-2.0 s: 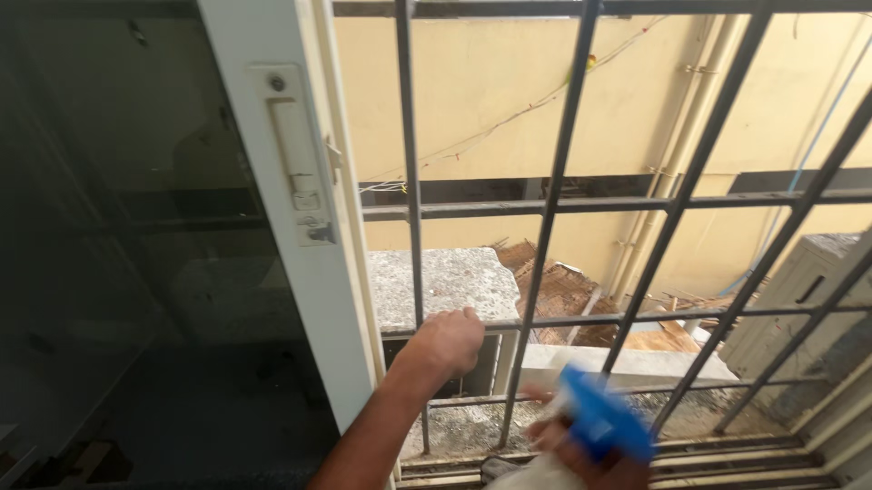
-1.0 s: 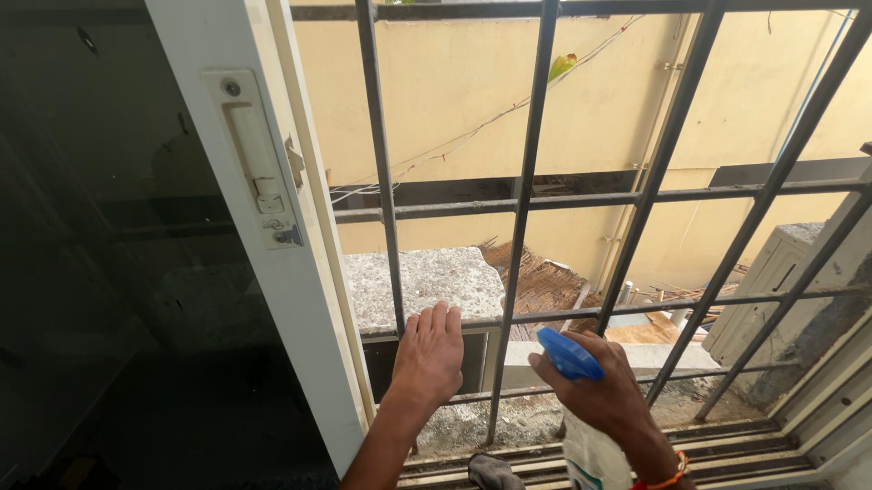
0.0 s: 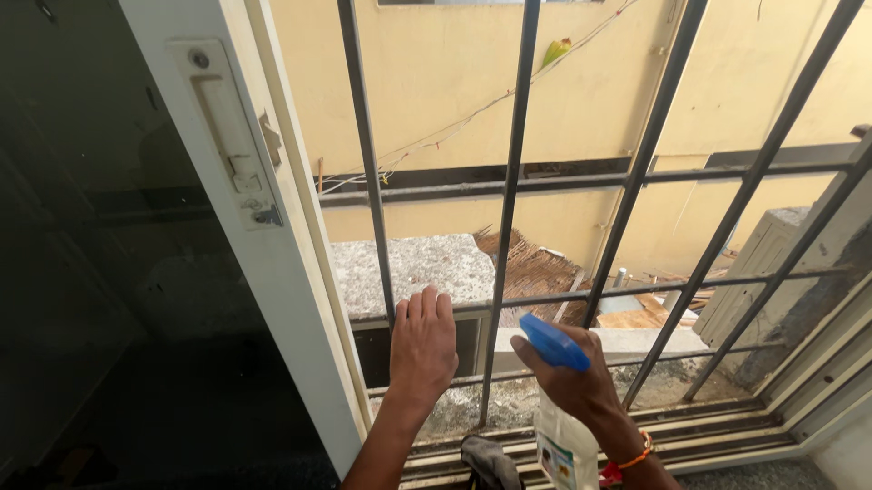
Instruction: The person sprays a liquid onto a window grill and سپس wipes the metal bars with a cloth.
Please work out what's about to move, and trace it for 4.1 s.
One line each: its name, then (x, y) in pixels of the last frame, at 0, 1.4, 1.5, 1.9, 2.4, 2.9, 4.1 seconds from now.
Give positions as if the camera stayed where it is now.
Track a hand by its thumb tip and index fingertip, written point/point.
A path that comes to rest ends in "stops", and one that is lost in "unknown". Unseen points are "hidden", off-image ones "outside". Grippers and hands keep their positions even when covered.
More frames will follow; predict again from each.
clear spray bottle with blue trigger head: (563, 408) (559, 379) (572, 400) (522, 410) (489, 351) (510, 334) (579, 325)
left hand: (435, 334)/(440, 303) (463, 333)/(477, 291) (461, 335)/(472, 293) (409, 351)/(398, 303) (387, 232)/(399, 234) (394, 195)/(405, 233) (414, 207)/(399, 246)
right hand: (514, 343)/(523, 343) (526, 314)/(537, 322) (520, 327)/(529, 329) (460, 349)/(468, 346) (434, 278)/(454, 287) (482, 238)/(494, 255) (569, 239)/(577, 245)

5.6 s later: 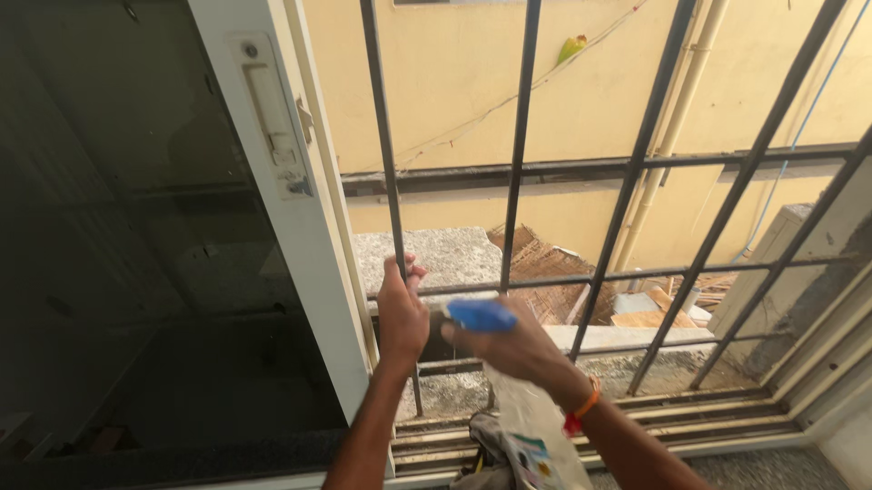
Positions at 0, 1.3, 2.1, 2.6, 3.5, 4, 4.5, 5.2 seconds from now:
clear spray bottle with blue trigger head: (518, 397) (579, 385) (622, 310) (523, 306) (490, 291) (512, 296) (522, 305) (323, 487)
left hand: (412, 277)/(411, 259) (503, 328)/(450, 296) (494, 192)/(516, 207) (436, 219)/(447, 172) (403, 206)/(373, 171) (401, 167)/(385, 170) (400, 203)/(379, 152) (418, 224)/(385, 140)
right hand: (445, 335)/(453, 331) (542, 327)/(555, 339) (579, 233)/(585, 232) (481, 241)/(495, 245) (438, 225)/(444, 222) (473, 199)/(482, 207) (510, 234)/(509, 235) (325, 474)/(325, 446)

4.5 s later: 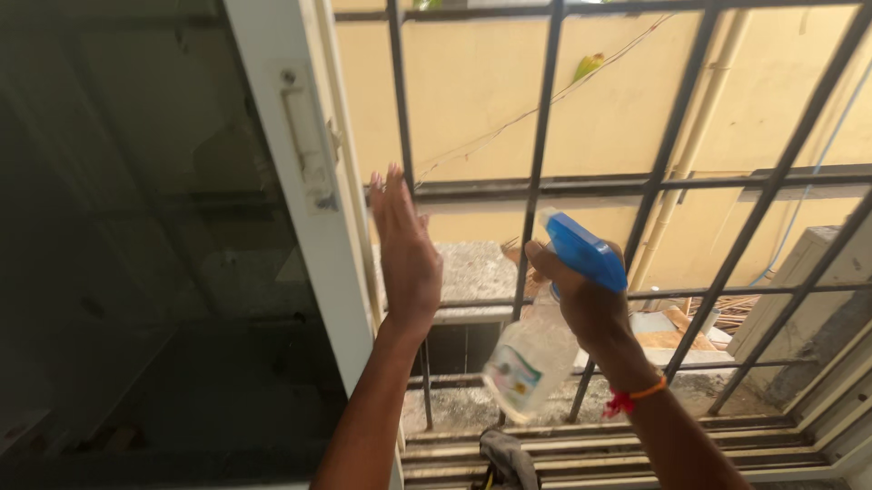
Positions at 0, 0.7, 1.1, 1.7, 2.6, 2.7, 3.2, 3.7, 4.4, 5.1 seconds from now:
clear spray bottle with blue trigger head: (542, 327) outside (312, 460) stops
grey and yellow cloth: (507, 463) (507, 463) (507, 463) (507, 463) (491, 272) (470, 275) (427, 292) (437, 313) (475, 271) (496, 275)
left hand: (420, 219)/(402, 169) (436, 240)/(407, 157) (411, 228)/(376, 161) (415, 222)/(385, 161) (429, 228)/(399, 181) (428, 228)/(394, 177) (377, 283)/(403, 259) (372, 281)/(392, 256) (419, 256)/(429, 285) (414, 254)/(425, 276)
right hand: (528, 253)/(527, 253) (335, 486)/(336, 458) (473, 469)/(473, 441) (513, 469)/(521, 444) (452, 211)/(443, 177) (432, 216)/(415, 181) (403, 265)/(399, 240) (418, 249)/(422, 238) (470, 228)/(447, 203) (525, 229)/(494, 198)

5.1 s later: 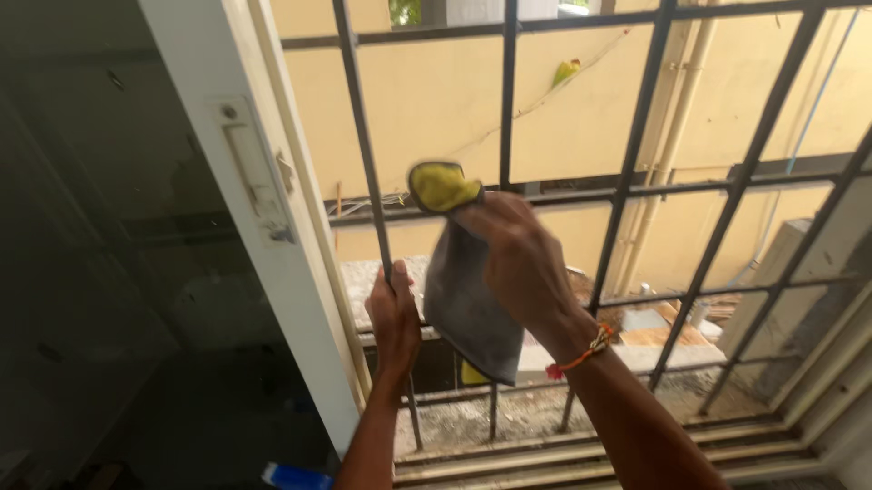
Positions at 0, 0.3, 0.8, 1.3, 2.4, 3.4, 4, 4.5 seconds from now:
grey and yellow cloth: (467, 283) (516, 343) (505, 249) (472, 344) (448, 354) (484, 310) (483, 324) (486, 330)
left hand: (395, 262)/(408, 282) (400, 262)/(411, 288) (396, 260)/(411, 284) (402, 269)/(415, 292) (399, 268)/(410, 280) (457, 293)/(448, 322) (464, 295)/(447, 321) (461, 300)/(445, 332)
right hand: (498, 235)/(467, 206) (571, 258)/(570, 247) (493, 250)/(481, 236) (420, 340)/(414, 306) (481, 322)/(469, 309) (481, 287)/(483, 277) (477, 306)/(476, 299) (489, 293)/(486, 283)

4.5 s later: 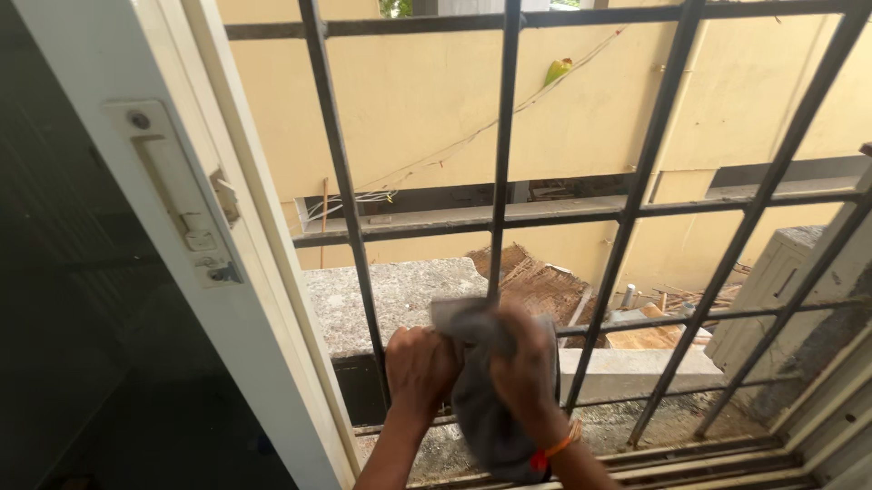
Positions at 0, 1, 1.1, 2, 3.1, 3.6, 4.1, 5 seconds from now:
grey and yellow cloth: (490, 378) (491, 365) (497, 353) (483, 349) (494, 349) (491, 338) (495, 321) (525, 347)
left hand: (458, 323)/(439, 360) (456, 319)/(444, 349) (465, 321)/(450, 338) (448, 312)/(442, 343) (451, 317)/(444, 353) stops
right hand: (490, 322)/(487, 310) (493, 293)/(491, 288) (487, 328)/(486, 322) (486, 282)/(488, 266) (517, 268)/(510, 255) (504, 273)/(495, 253) (499, 258)/(498, 245) (539, 347)/(533, 326)

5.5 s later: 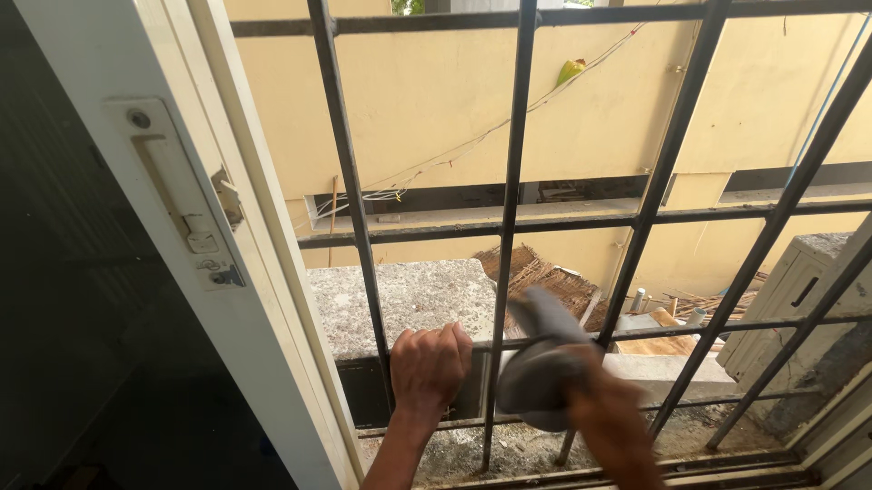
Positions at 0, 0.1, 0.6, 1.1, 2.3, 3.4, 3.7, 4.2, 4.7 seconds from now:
grey and yellow cloth: (542, 362) (592, 384) (701, 396) (549, 373) (517, 377) (517, 378) (528, 371) (512, 365) (513, 384)
left hand: (456, 325)/(451, 360) (456, 322)/(451, 357) (455, 320)/(451, 354) (454, 318)/(451, 357) (455, 323)/(449, 349) (456, 325)/(448, 349) (457, 327)/(451, 348) (454, 326)/(449, 346) (450, 325)/(445, 342)
right hand: (570, 372)/(566, 355) (639, 364)/(629, 346) (674, 354)/(689, 329) (554, 342)/(547, 319) (505, 361)/(503, 322) (551, 363)/(533, 323) (505, 366)/(498, 329) stops

